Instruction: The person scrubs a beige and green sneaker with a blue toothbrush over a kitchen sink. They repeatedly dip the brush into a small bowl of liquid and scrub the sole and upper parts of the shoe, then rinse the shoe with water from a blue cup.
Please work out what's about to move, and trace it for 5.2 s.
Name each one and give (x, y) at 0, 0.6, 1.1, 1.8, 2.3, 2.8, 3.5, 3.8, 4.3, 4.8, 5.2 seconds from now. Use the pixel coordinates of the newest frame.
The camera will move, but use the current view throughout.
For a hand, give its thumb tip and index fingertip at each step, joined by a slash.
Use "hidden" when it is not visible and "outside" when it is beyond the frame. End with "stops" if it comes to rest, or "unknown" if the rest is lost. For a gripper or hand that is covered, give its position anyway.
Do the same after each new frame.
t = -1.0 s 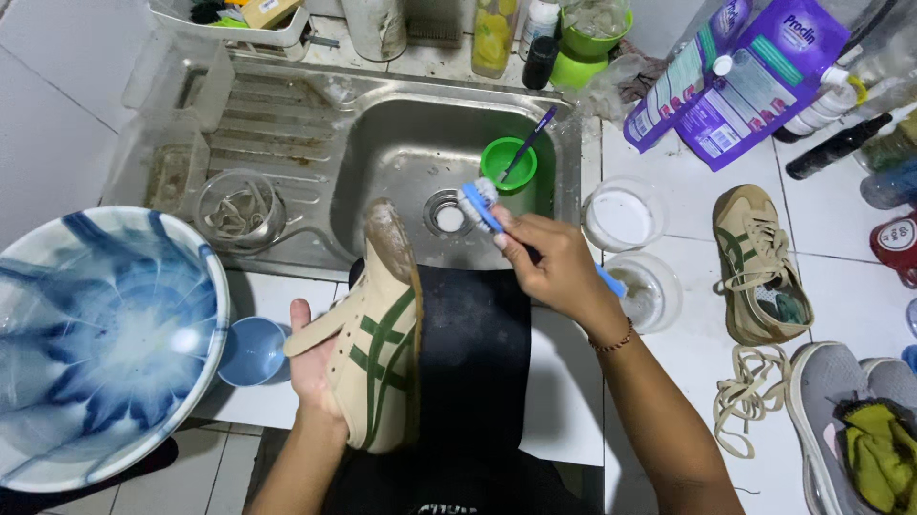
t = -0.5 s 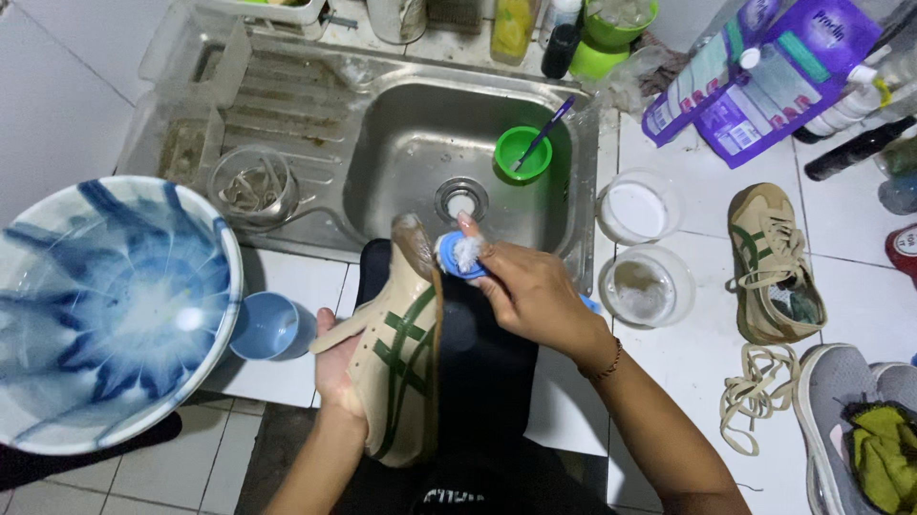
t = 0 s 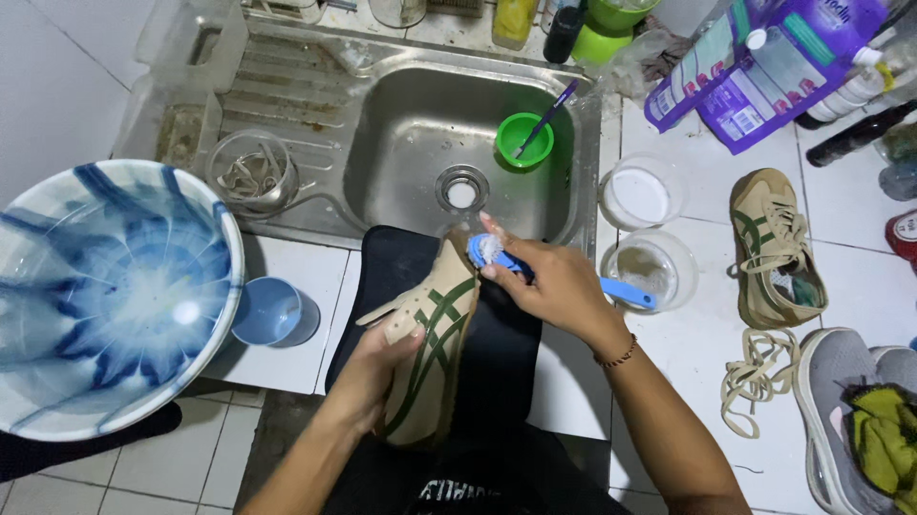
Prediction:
unlaced beige and green sneaker: (430, 336) (417, 257) (442, 204) (412, 224) (412, 229) (400, 231) (412, 225) (408, 223) (410, 228) (420, 222) (417, 226)
blue scrub brush: (559, 273) (500, 327) (491, 299) (591, 243) (595, 236) (549, 289) (566, 270) (534, 296) (540, 243) (506, 286) (519, 231)
left hand: (425, 333)/(438, 306) (387, 267)/(403, 240) (458, 340)/(430, 264) (378, 321)/(376, 253) (387, 336)/(365, 255) (384, 329)/(379, 269) (392, 331)/(380, 260) (380, 321)/(397, 258) (389, 311)/(377, 261) (387, 293)/(382, 261) (391, 295)/(385, 259)
right hand: (490, 269)/(484, 218) (434, 344)/(436, 265) (464, 283)/(451, 235) (533, 205)/(549, 144) (526, 202)/(543, 145) (464, 272)/(464, 220) (467, 275)/(503, 232) (433, 326)/(476, 293) (451, 274)/(493, 246) (434, 287)/(459, 306) (469, 231)/(485, 258)

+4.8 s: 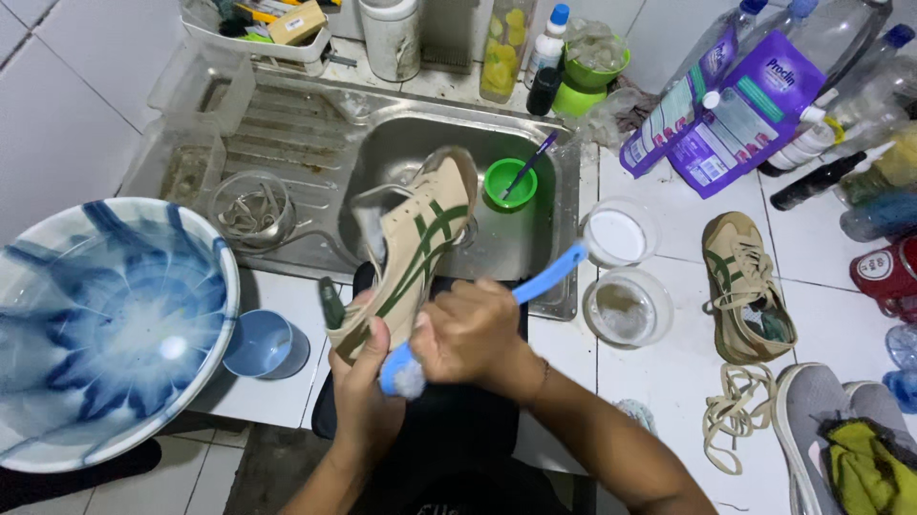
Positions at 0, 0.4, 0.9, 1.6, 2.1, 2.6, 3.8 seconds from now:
unlaced beige and green sneaker: (408, 257) (406, 262) (408, 258) (393, 253) (397, 249) (409, 249) (393, 245)
blue scrub brush: (487, 318) (500, 267) (497, 274) (519, 286) (501, 299) (501, 303) (488, 312)
left hand: (376, 324)/(372, 294) (380, 325)/(375, 292) (372, 316)/(372, 280) (371, 330)/(336, 279) (375, 323)/(343, 276) (387, 322)/(354, 278) (368, 322)/(373, 277)
right hand: (420, 318)/(444, 336) (454, 266)/(469, 291) (450, 276)/(468, 295) (468, 257)/(480, 291) (447, 273)/(468, 311) (457, 289)/(465, 304) (453, 286)/(462, 325)

